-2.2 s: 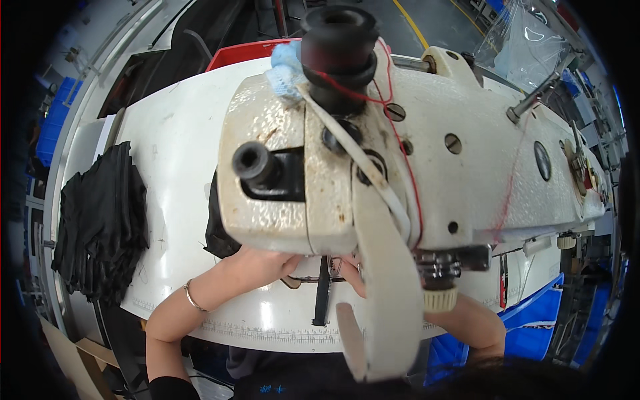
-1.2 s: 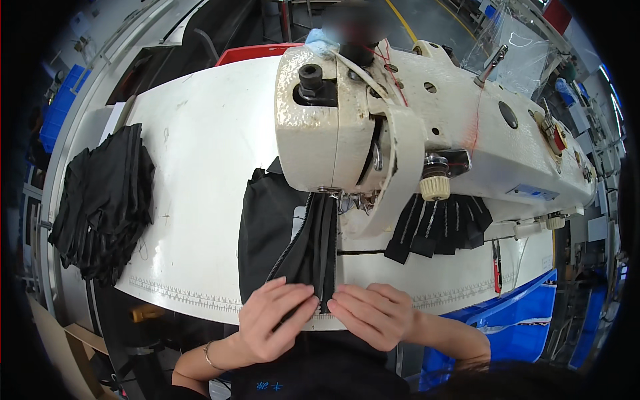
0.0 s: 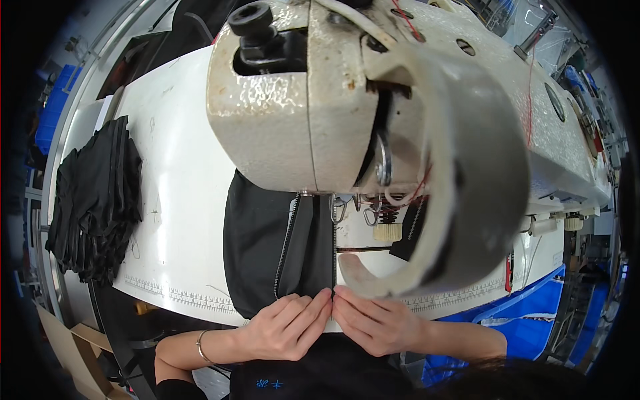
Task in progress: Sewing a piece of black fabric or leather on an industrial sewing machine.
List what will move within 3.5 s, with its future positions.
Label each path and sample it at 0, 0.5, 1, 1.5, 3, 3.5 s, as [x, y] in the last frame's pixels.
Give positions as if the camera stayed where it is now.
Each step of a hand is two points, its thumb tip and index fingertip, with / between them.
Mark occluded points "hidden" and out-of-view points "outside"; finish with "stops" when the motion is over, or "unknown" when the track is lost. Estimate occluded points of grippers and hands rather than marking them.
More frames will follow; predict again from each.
black fabric piece with pale lining: [275, 245] [244, 249] hidden hidden [239, 228] [243, 129]
left hand: [311, 317]/[322, 301] [308, 267]/[324, 247] [300, 242]/[311, 221] [296, 247]/[311, 231] [299, 243]/[321, 229] [298, 212]/[311, 195]
right hand: [353, 323]/[344, 308] [348, 277]/[341, 261] [353, 247]/[346, 235] [355, 242]/[349, 227] [342, 256]/[332, 231] [370, 239]/[350, 220]

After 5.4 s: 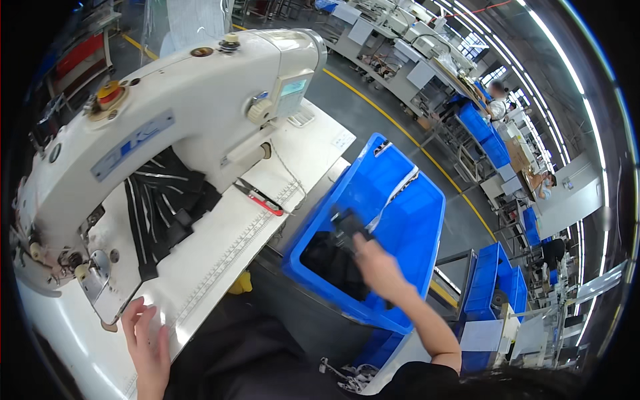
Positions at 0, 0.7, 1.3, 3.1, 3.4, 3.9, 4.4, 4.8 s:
black fabric piece with white label: hidden hidden hidden hidden [95, 338] [108, 393] [97, 359] [93, 361]
left hand: [158, 334]/[149, 316] [156, 346]/[150, 337] unknown
right hand: [356, 262]/[352, 242] [331, 267]/[324, 261] unknown

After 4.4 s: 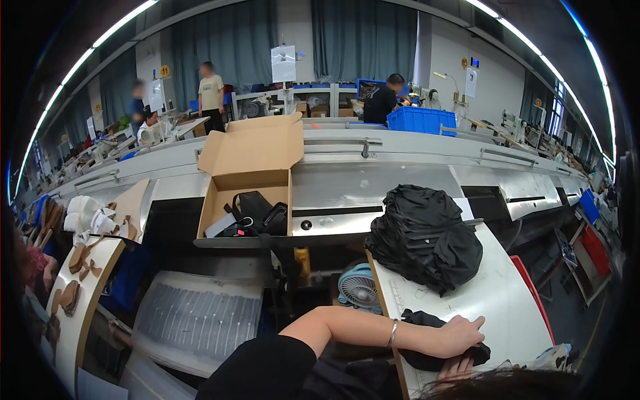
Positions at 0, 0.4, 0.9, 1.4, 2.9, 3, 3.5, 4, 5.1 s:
black fabric piece with white label: [440, 342] [449, 348] [439, 381] [467, 382] [479, 375] stops
left hand: [472, 349]/[474, 339] [482, 343]/[495, 333] [482, 383]/[481, 372] [501, 381]/[512, 375] outside outside outside outside [433, 387]/[433, 384]
right hand: [449, 364]/[458, 351] [462, 374]/[472, 362] outside/[431, 398] outside outside outside unknown

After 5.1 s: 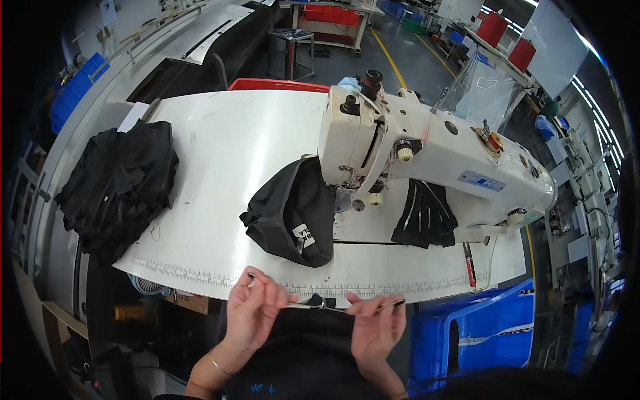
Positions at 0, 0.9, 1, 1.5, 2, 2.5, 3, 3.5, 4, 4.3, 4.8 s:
black fabric piece with white label: [292, 213] [290, 209] [290, 199] [269, 189] [260, 180] [258, 184] [260, 184] [260, 186] [262, 198] [269, 181] [284, 178]
black zipper strip: [325, 304] [346, 282] [341, 279] [330, 272] [328, 278] [326, 280] [326, 283] [326, 283] [327, 276] [328, 264] [329, 262]
left hand: [265, 284]/[264, 280] [311, 277]/[323, 253] [305, 264]/[314, 237] [315, 238]/[324, 223] [301, 234]/[318, 220] [303, 236]/[322, 224] [301, 240]/[320, 226] [306, 236]/[322, 224] [311, 248]/[323, 234] [313, 229]/[329, 215] [315, 230]/[325, 213]
right hand: [388, 306]/[380, 299] [350, 291]/[345, 278] [351, 276]/[342, 259] [348, 253]/[337, 234] [336, 258]/[330, 250] [340, 260]/[333, 248] [345, 256]/[338, 243] [342, 260]/[340, 246] [340, 263]/[335, 253] [337, 234]/[334, 216] [351, 241]/[342, 226]

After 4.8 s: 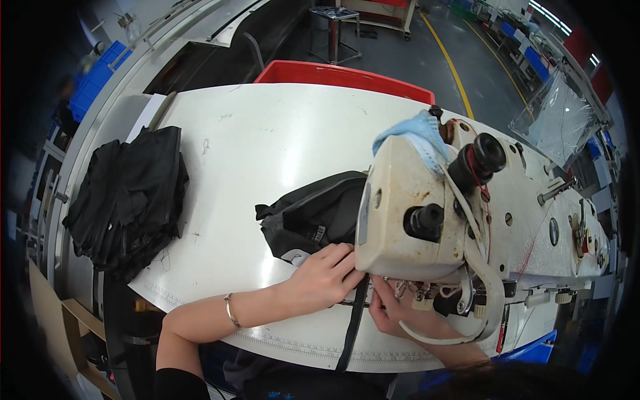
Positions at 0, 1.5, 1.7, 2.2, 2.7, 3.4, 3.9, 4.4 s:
black fabric piece with white label: [312, 218] [269, 238] [269, 264] [263, 262] [326, 219] [312, 281] [315, 289] [325, 300]
black zipper strip: [355, 318] [348, 335] [348, 337] [350, 337] [363, 317] [358, 304] [360, 325] [353, 306]
left hand: [345, 282]/[359, 264] [315, 287]/[346, 275] [330, 314]/[350, 298] [332, 311]/[350, 300] [353, 287]/[360, 272] [313, 354]/[311, 347] [312, 360]/[317, 356] [296, 314]/[308, 315]
right hand: [384, 295]/[377, 279] [374, 319]/[362, 309] [374, 321]/[355, 307] [368, 319]/[353, 304] [384, 286]/[378, 274] [350, 369]/[333, 362] [325, 396]/[348, 363] [348, 379]/[344, 366]

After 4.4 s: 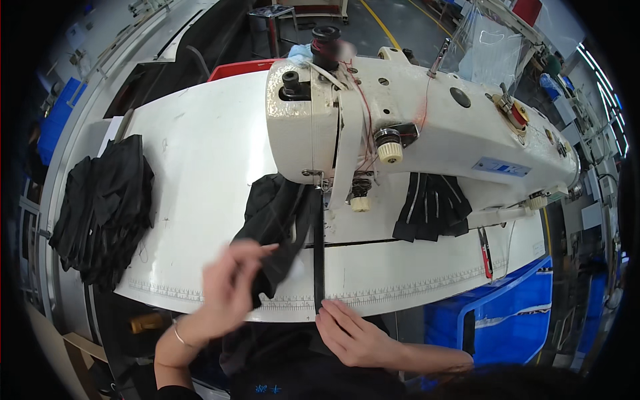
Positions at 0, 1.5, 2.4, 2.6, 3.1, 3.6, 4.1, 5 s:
black fabric piece with white label: [276, 232] [278, 247] [278, 249] [270, 247] [238, 175] [239, 174] [240, 172] [252, 188]
black zipper strip: [319, 255] [324, 259] [324, 256] [325, 254] [324, 252] [323, 250] [322, 248] [310, 244]
left hand: [252, 252]/[263, 250] [297, 324]/[311, 309] [301, 311]/[315, 293] [303, 284]/[315, 264] [294, 231]/[306, 215] [296, 233]/[303, 217] [292, 242]/[309, 226] [285, 241]/[292, 219]
right hand: [336, 334]/[326, 319] [337, 344]/[329, 325] [339, 335]/[331, 314] [341, 309]/[333, 291] [332, 260]/[327, 244] [341, 264]/[337, 252] [356, 232]/[347, 219] [331, 270]/[303, 246]

